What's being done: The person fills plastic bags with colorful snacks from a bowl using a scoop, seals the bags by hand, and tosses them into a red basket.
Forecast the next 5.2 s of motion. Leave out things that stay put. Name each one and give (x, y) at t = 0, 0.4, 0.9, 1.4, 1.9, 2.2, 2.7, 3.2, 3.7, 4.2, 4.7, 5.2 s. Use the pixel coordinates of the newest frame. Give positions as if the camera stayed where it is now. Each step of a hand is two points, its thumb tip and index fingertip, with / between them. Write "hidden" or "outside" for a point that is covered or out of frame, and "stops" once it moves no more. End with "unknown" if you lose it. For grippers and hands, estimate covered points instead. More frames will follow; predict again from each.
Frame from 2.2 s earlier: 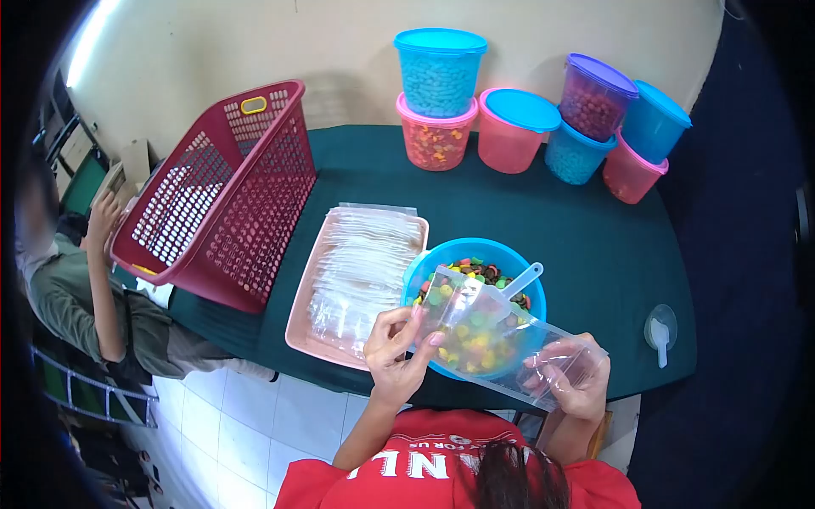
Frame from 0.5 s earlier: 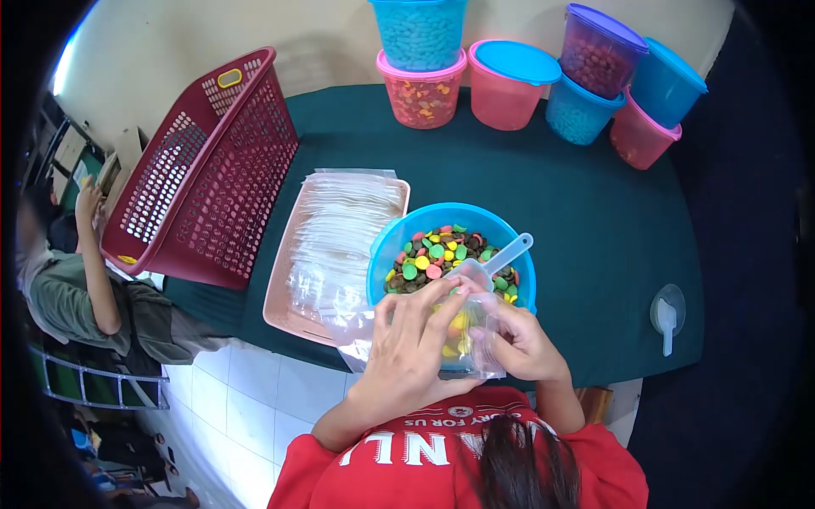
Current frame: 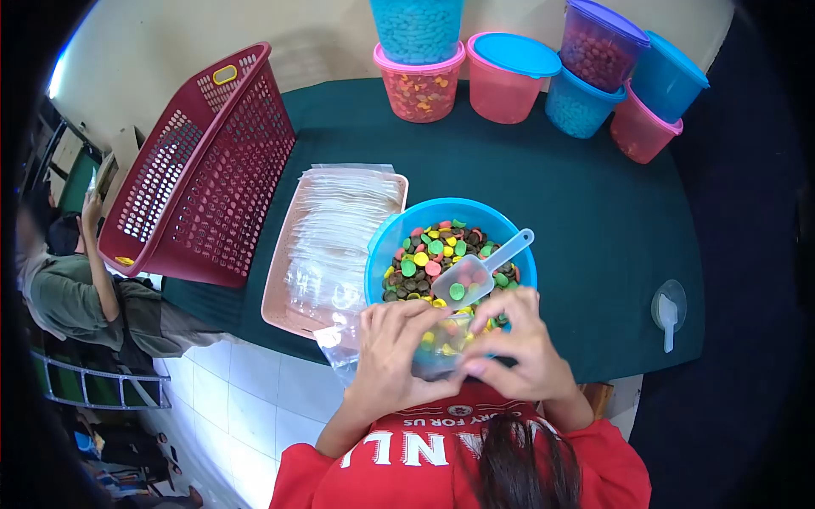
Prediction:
clear plastic zip bag: (407, 346) (360, 347) (356, 345) (353, 338) (363, 339) (303, 385) (410, 281) (443, 277) (384, 289) (385, 313) (383, 311) (367, 315)
translucent plastic scoop: (475, 272) (473, 281) (418, 228) (416, 289) (464, 300) (475, 281) (500, 230) (467, 256) (499, 270) (492, 276) stops
left hand: (455, 370)/(441, 307) (376, 374)/(350, 308) (353, 366)/(356, 294) (346, 351)/(355, 287) (375, 368)/(356, 292) (324, 467)/(221, 336) (450, 311)/(371, 242) (482, 305)/(426, 233) (421, 315)/(336, 242) (393, 343)/(331, 273) (395, 342)/(334, 271) (394, 364)/(315, 267)
right hand: (469, 366)/(470, 351) (495, 283)/(498, 265) (448, 221)/(440, 221) (434, 280)/(429, 278) (466, 289)/(478, 291) (482, 250)/(497, 259) (514, 201)/(531, 213) (485, 242)/(503, 239) (518, 254)/(531, 257) (488, 357)/(498, 340) (486, 346)/(491, 345) (465, 320)/(461, 308)

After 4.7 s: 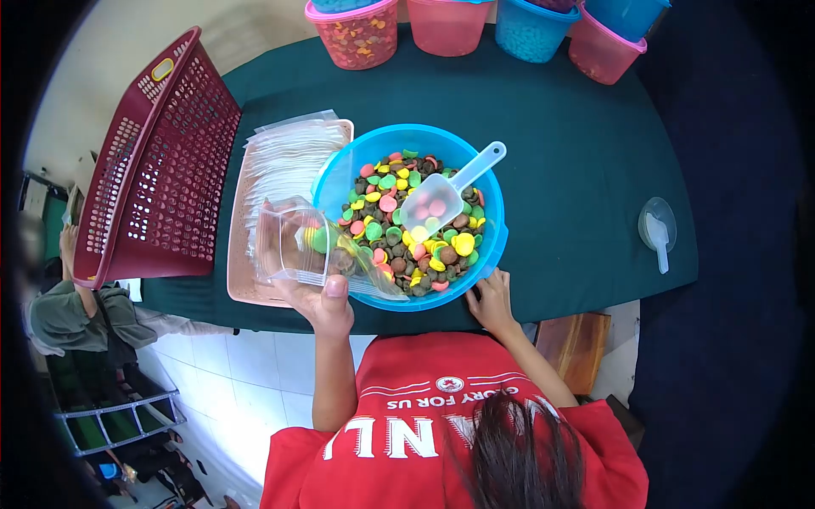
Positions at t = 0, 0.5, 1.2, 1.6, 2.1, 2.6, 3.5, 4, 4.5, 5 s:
clear plastic zip bag: (318, 249) (292, 252) (323, 222) (330, 222) (333, 222) (343, 203) (390, 183) (347, 173) (388, 176) (388, 176)
translucent plastic scoop: (444, 195) (444, 195) (464, 184) (467, 192) (443, 232) (461, 163) (462, 111) (421, 184) (418, 178) (415, 173)
left hand: (329, 280)/(265, 218) (322, 303)/(239, 215) (377, 261)/(280, 195) (379, 258)/(283, 194) (380, 255)/(288, 192) (394, 237)/(303, 168) (437, 215)/(363, 138) (406, 195)/(304, 134) (338, 168)/(352, 165) (338, 164)/(355, 163)
right hand: (464, 284)/(469, 282) (423, 250)/(415, 236) (481, 168)/(473, 163) (477, 183)/(475, 174) (456, 223)/(465, 220) (479, 133)/(499, 143) (480, 83)/(505, 91) (439, 223)/(439, 160) (431, 153)/(417, 155) (427, 143)/(421, 163)

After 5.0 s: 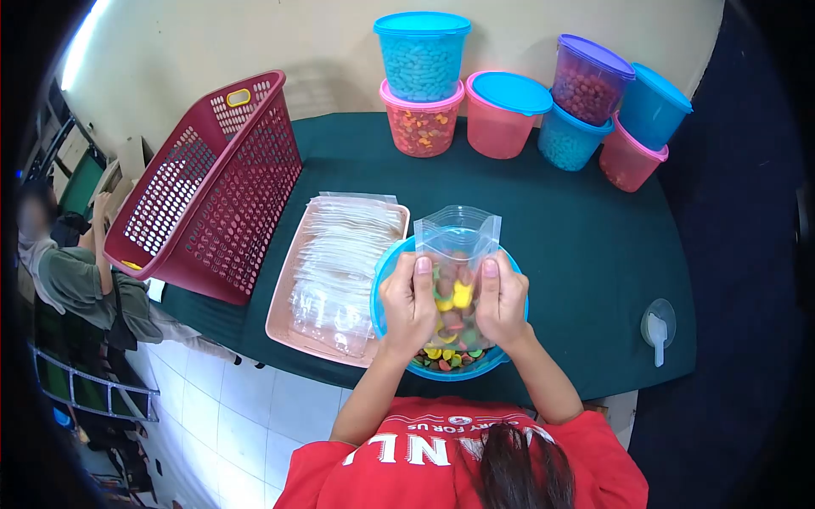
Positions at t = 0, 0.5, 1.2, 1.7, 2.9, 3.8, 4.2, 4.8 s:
clear plastic zip bag: (455, 277) (401, 296) (328, 309) (405, 347) (438, 339) (478, 376) (451, 404) (319, 453)
translucent plastic scoop: (473, 277) (470, 272) (462, 284) (474, 273) (499, 213) (468, 300) stops
left hand: (420, 261)/(430, 262) (426, 329)/(416, 286) (330, 313)/(313, 278) (410, 384)/(390, 306) (432, 360)/(431, 329) (466, 394)/(456, 371) (417, 430)/(417, 424) (259, 469)/(253, 465)
right hand: (488, 259)/(479, 271) (518, 229)/(511, 237) (470, 258)/(464, 265) (489, 221)/(481, 240) (539, 154)/(516, 172) (527, 368)/(500, 359) (481, 402)/(476, 394) (272, 469)/(267, 457)

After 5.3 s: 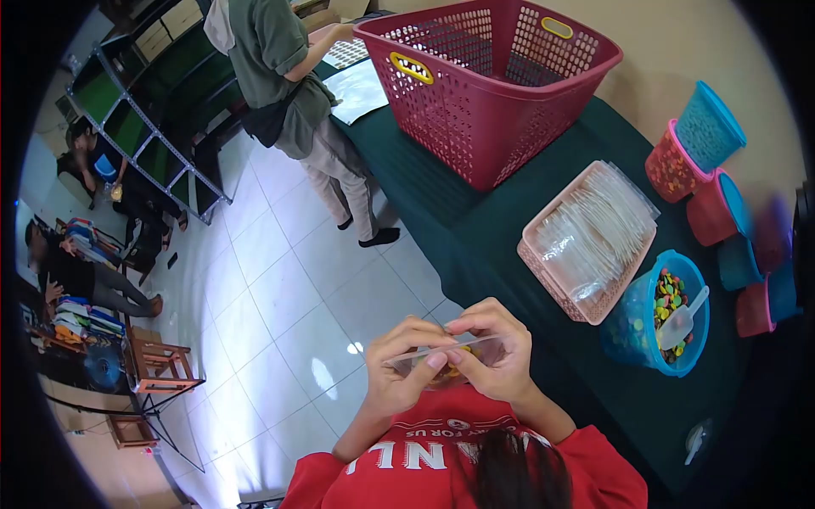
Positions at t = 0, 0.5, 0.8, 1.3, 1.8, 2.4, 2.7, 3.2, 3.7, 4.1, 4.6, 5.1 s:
clear plastic zip bag: (448, 361) (415, 282) (395, 234) (539, 63) (498, 108) (498, 108) (498, 108) hidden hidden hidden hidden hidden
clear plastic zip bag: hidden hidden hidden hidden hidden (567, 264) (599, 375) (625, 444) (684, 384) (693, 377) (708, 357) (703, 339)
left hand: (444, 356)/(446, 339) (398, 241)/(396, 228) (358, 151)/(368, 148) (401, 116)/(419, 114) (457, 164)/(470, 167) (534, 233)/(558, 224) (564, 332)/(566, 339) (596, 423)/(600, 424) (643, 423)/(649, 411) (695, 368)/(709, 349) (705, 321)/(719, 304) (689, 291)/(685, 290)
right hand: (446, 351)/(451, 327) (399, 241)/(410, 233) (417, 155)/(423, 143) (552, 59)/(556, 49) (557, 252)/(582, 238) (575, 271)/(583, 262) (610, 381)/(618, 378) (639, 459)/(649, 464) (652, 422)/(656, 418) (683, 410)/(689, 402) (701, 389)/(702, 385) (708, 376)/(710, 366)

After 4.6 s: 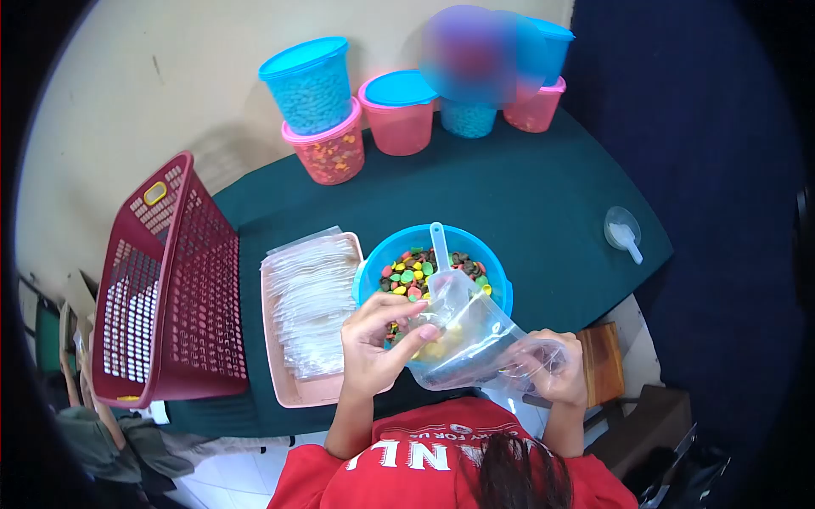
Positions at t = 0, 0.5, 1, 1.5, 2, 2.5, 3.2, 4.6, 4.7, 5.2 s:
translucent plastic scoop: (446, 276) (446, 276) (446, 276) (446, 289) (422, 240) (415, 276) (437, 291) (477, 208) (472, 223) (471, 290)
clear plastic zip bag: (478, 341) (459, 318) (415, 335) (377, 364) (368, 368) (372, 363) (346, 359) (393, 283) (364, 290) (340, 332)
left hand: (426, 329)/(416, 298) (380, 325)/(373, 336) (423, 368)/(341, 321) (406, 388)/(344, 339) (392, 393)/(350, 343) (399, 386)/(357, 335) (405, 396)/(305, 322) (436, 306)/(366, 260) (412, 312)/(335, 269) (363, 358)/(278, 302)
right hand: (517, 358)/(512, 355) (520, 313)/(512, 299) (466, 307)/(450, 289) (446, 276)/(424, 260) (440, 233)/(433, 225) (427, 269)/(426, 263) (434, 265)/(444, 273) (502, 194)/(498, 184) (497, 213)/(490, 200) (492, 285)/(486, 272)

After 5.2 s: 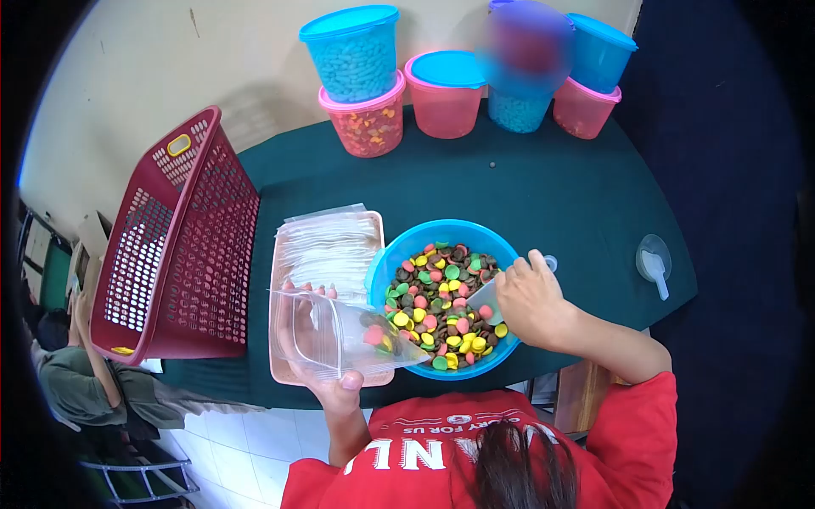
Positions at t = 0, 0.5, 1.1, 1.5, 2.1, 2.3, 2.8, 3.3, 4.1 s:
translucent plastic scoop: (492, 298) (464, 315) (451, 324) (457, 280) (463, 283) (465, 283) (498, 263) (507, 213) (467, 243)
clear plastic zip bag: (341, 336) (308, 358) (357, 342) (397, 329) (413, 324) (412, 327) (287, 327) (441, 290) (406, 275)
left hand: (360, 374)/(280, 288) (325, 411)/(245, 304) (386, 372)/(334, 299) (431, 360)/(389, 290) (448, 356)/(410, 285) (444, 356)/(408, 284) (202, 353)/(276, 256) (476, 329)/(425, 243) (459, 312)/(367, 244)
right hand: (515, 300)/(512, 284) (487, 316)/(485, 306) (467, 309)/(471, 316) (485, 256)/(503, 257) (496, 265)/(507, 264) (497, 258)/(511, 260) (524, 234)/(539, 247) (544, 189)/(556, 191) (487, 225)/(489, 220)

